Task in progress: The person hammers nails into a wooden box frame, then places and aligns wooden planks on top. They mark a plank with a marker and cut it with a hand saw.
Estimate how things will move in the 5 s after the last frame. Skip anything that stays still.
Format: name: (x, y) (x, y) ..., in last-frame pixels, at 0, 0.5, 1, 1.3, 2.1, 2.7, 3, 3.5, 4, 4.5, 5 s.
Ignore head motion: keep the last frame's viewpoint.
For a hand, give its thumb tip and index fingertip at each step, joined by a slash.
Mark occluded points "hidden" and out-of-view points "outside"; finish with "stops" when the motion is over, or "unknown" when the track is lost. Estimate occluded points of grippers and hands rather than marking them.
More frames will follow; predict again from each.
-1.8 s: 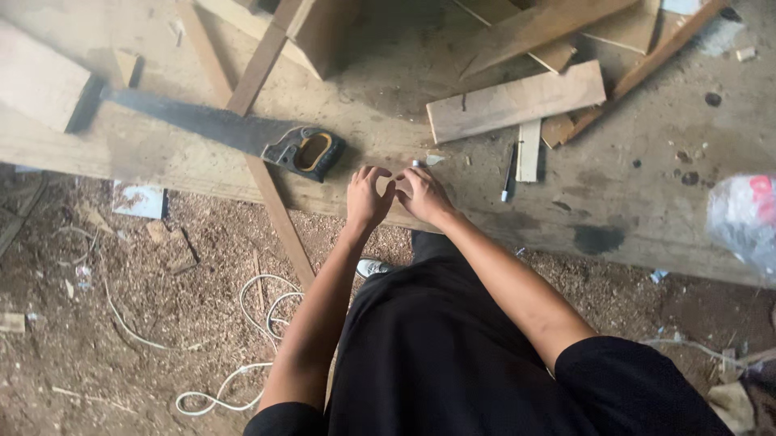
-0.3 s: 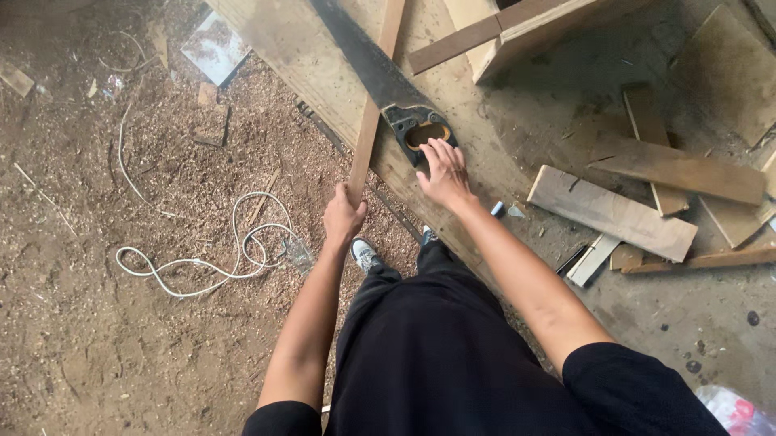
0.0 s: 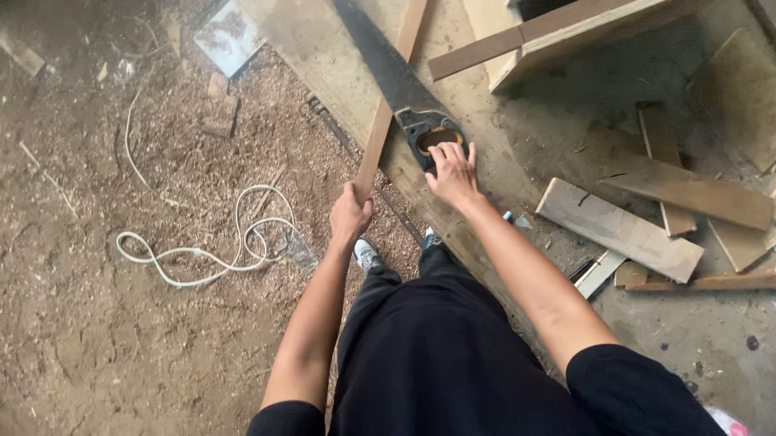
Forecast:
hand saw with black and yellow handle: (398, 80) (395, 76) (380, 65) (375, 64) (377, 83) (328, 94) (280, 102) (230, 85) outside outside outside
long narrow wooden plank with cut mark: (380, 127) (379, 123) (371, 146) (370, 146) (367, 146) (352, 132) (340, 131) (348, 136) (342, 134) (322, 154) (319, 158)
left hand: (370, 199)/(354, 183) (362, 198)/(350, 179) (340, 220)/(329, 196) (337, 221)/(327, 198) (337, 218)/(326, 194) (316, 198)/(305, 183) (306, 191)/(288, 185) (308, 189)/(292, 176) (342, 160)/(322, 130) (346, 161)/(322, 157) (343, 165)/(321, 166)
right hand: (427, 175)/(432, 146) (414, 167)/(424, 161) (409, 153)/(418, 150) (408, 137)/(418, 128) (417, 136)/(426, 127) (419, 154)/(425, 151) (413, 163)/(420, 162) (404, 159)/(413, 161) (410, 157)/(419, 157) (411, 156)/(417, 161) (398, 160)/(402, 163)

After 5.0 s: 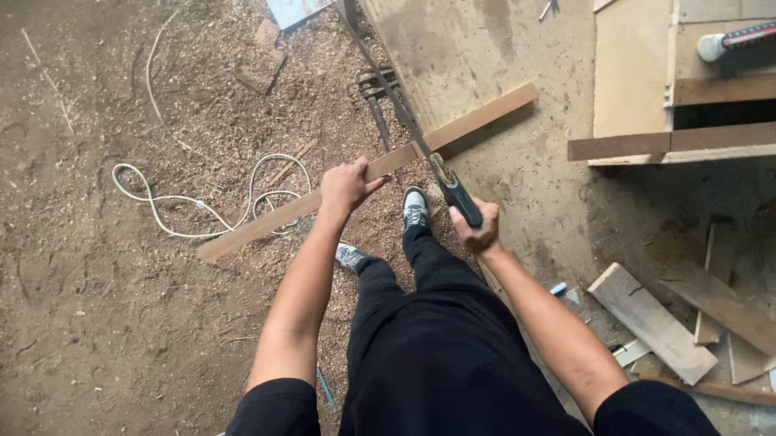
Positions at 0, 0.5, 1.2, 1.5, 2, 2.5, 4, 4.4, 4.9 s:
hand saw with black and yellow handle: (416, 133) (418, 133) (409, 135) (407, 133) (395, 122) (397, 125) (496, 96) (473, 102) (472, 112)
long narrow wooden plank with cut mark: (370, 171) (365, 164) (365, 161) (363, 162) (363, 158) (360, 161) (385, 106) (424, 126) (432, 143)
left hand: (386, 180)/(363, 172) (381, 173)/(356, 166) (379, 173)/(358, 165) (380, 173)/(358, 165) (378, 168)/(353, 162) (376, 171)/(355, 163) (376, 81)/(385, 86) (404, 127)/(402, 130) (419, 150)/(418, 154)
right hand: (455, 207)/(456, 209) (456, 205)/(456, 205) (446, 203)/(453, 215) (439, 200)/(446, 209) (420, 172)/(426, 184) (421, 177)/(430, 186) (496, 200)/(492, 212) (475, 183)/(476, 184) (470, 177)/(478, 184)

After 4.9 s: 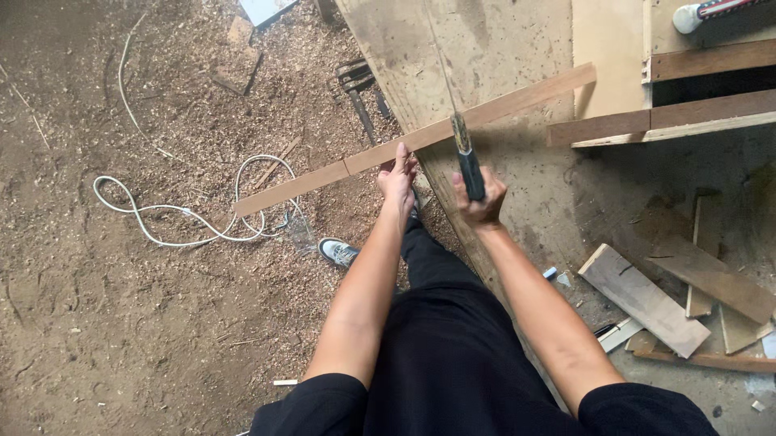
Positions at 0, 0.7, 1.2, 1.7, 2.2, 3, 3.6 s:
hand saw with black and yellow handle: (455, 107) (476, 104) (473, 95) (364, 147) (342, 156) stops
long narrow wooden plank with cut mark: (416, 139) (398, 135) (400, 138) (399, 137) (404, 130) stops
left hand: (403, 147)/(402, 152) (395, 165)/(385, 175) (310, 172)/(309, 172) (312, 176)/(313, 175) (318, 166)/(316, 175) (320, 165)/(321, 171) (324, 172)/(324, 171)
right hand: (457, 172)/(465, 179) (466, 167)/(476, 173) (469, 163)/(472, 165) (401, 216)/(407, 220) (374, 221)/(381, 224) (368, 215)/(374, 215) (366, 211)/(375, 215)

